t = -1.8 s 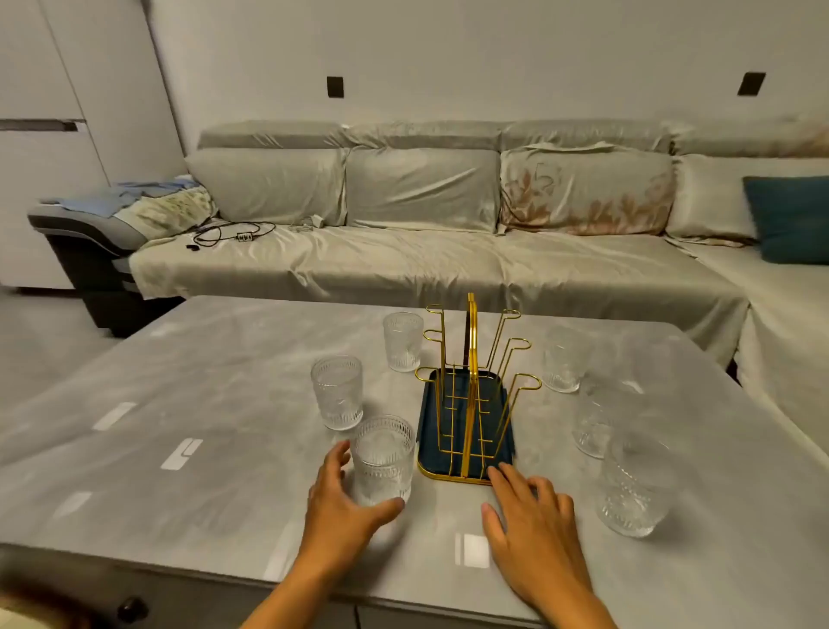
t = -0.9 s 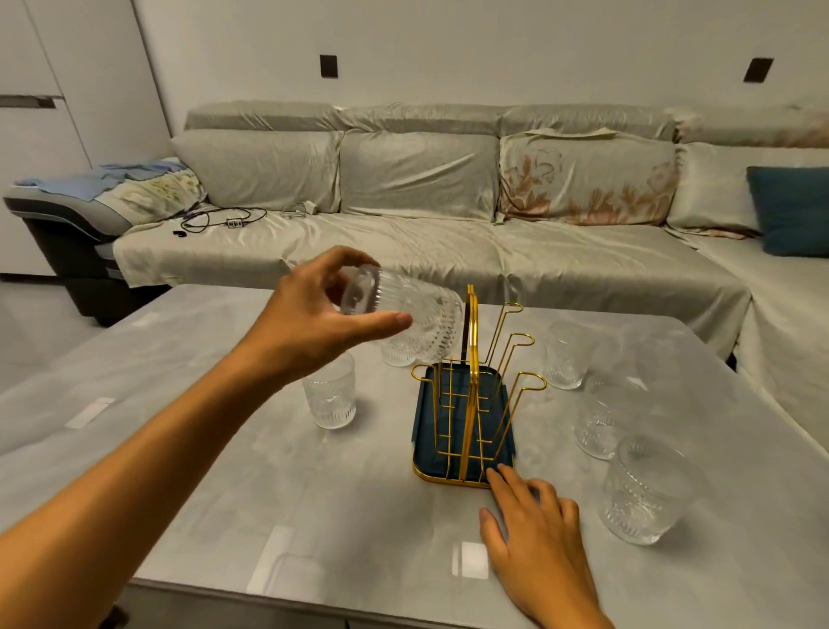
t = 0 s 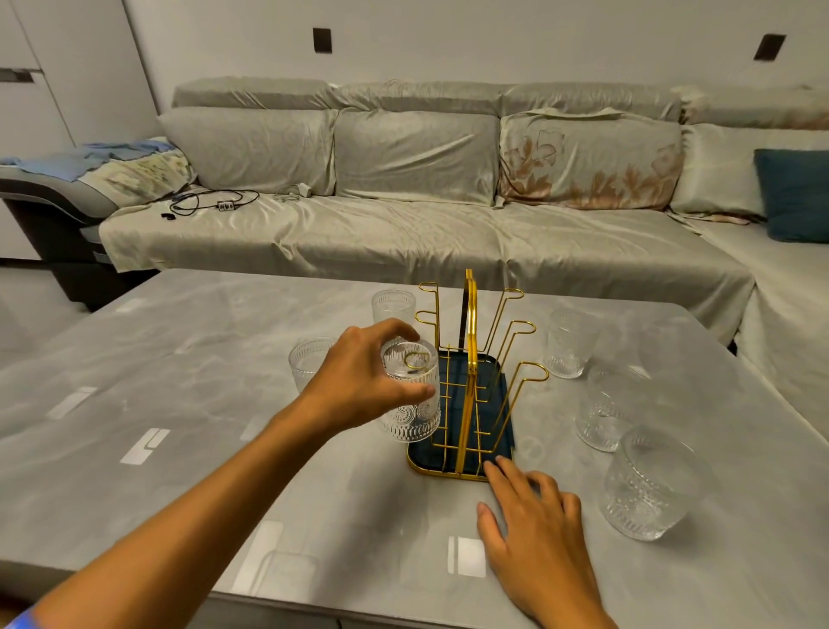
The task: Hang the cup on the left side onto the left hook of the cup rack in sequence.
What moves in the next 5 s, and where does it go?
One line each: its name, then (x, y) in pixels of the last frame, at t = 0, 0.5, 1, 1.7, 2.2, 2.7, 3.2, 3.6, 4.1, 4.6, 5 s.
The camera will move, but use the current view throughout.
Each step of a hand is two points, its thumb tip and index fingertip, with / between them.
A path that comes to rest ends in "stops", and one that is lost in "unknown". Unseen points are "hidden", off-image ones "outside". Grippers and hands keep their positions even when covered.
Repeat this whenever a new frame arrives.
clear ribbed glass cup: (308, 363) (308, 363) (316, 372) (395, 239) (422, 301) (427, 327) (420, 329) stops
clear ribbed glass cup: (394, 309) (394, 309) (394, 309) (394, 309) (394, 309) (394, 309) (394, 309) (394, 309) (367, 251) (424, 250) (430, 283)
left hand: (435, 387)/(419, 335) (306, 380)/(273, 347) (352, 401)/(304, 373) (412, 236)/(374, 196) (442, 304)/(416, 258) (446, 337)/(431, 296) (366, 295)/(360, 281) (394, 333)/(379, 321) (375, 265)/(339, 248) (437, 253)/(407, 210) (443, 295)/(422, 257)
right hand: (479, 498)/(486, 447) (476, 496)/(483, 444) (475, 495)/(480, 444) (473, 497)/(481, 446) (473, 496)/(481, 446) (472, 497)/(480, 447) (471, 519)/(484, 486) (479, 477)/(488, 491) (474, 485)/(479, 479) (486, 476)/(484, 487) (487, 473)/(483, 481)

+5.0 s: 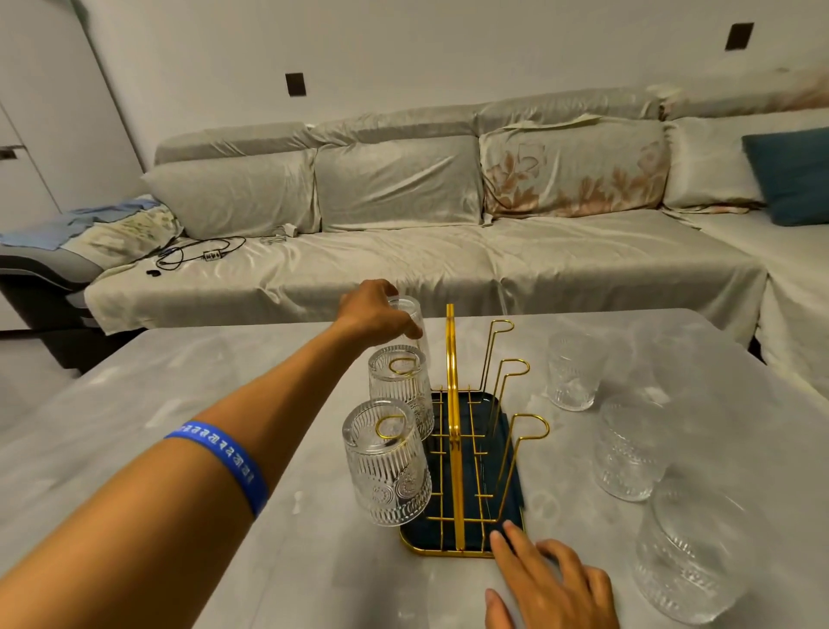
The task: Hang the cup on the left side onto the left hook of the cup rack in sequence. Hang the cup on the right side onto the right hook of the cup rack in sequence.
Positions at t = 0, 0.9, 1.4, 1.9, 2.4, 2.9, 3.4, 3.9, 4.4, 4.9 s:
clear ribbed glass cup: (694, 550) (694, 550) (694, 550) (697, 545) (605, 365) (535, 444) (534, 461) stops
clear ribbed glass cup: (633, 450) (633, 450) (633, 450) (633, 450) (633, 450) (634, 448) (635, 446) (635, 445) (635, 297) (546, 329)
left hand: (423, 336)/(397, 295) (331, 502)/(326, 469) (346, 568)/(343, 514) (351, 559)/(345, 515) (355, 552)/(344, 495) (357, 552)/(344, 495) (356, 553)/(345, 496) (365, 546)/(350, 490) stops
right hand: (489, 556)/(491, 554) (493, 596)/(487, 536) outside/(576, 590) (644, 570)/(733, 526) (584, 332)/(644, 300) (495, 422)/(529, 391) (543, 430)/(582, 376) (599, 480)/(645, 434) (636, 302)/(689, 249) (513, 312)/(547, 280)

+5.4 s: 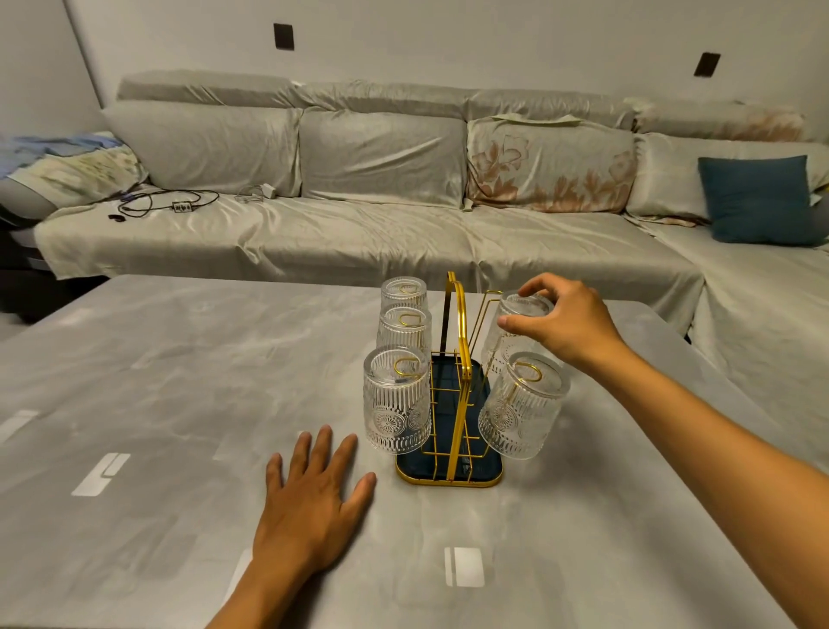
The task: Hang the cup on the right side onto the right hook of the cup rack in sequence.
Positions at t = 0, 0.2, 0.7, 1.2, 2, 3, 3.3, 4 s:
clear ribbed glass cup: (517, 333) (505, 343) stops
clear ribbed glass cup: (560, 349) (560, 349) (560, 349) (560, 349) (582, 280) (505, 273) (495, 295) (490, 305)
right hand: (495, 320)/(517, 295) (493, 337)/(508, 309) (500, 328)/(510, 311) (543, 364)/(584, 347) (570, 294)/(600, 276) (496, 259)/(517, 244) (485, 287)/(504, 266) (477, 311)/(499, 283)

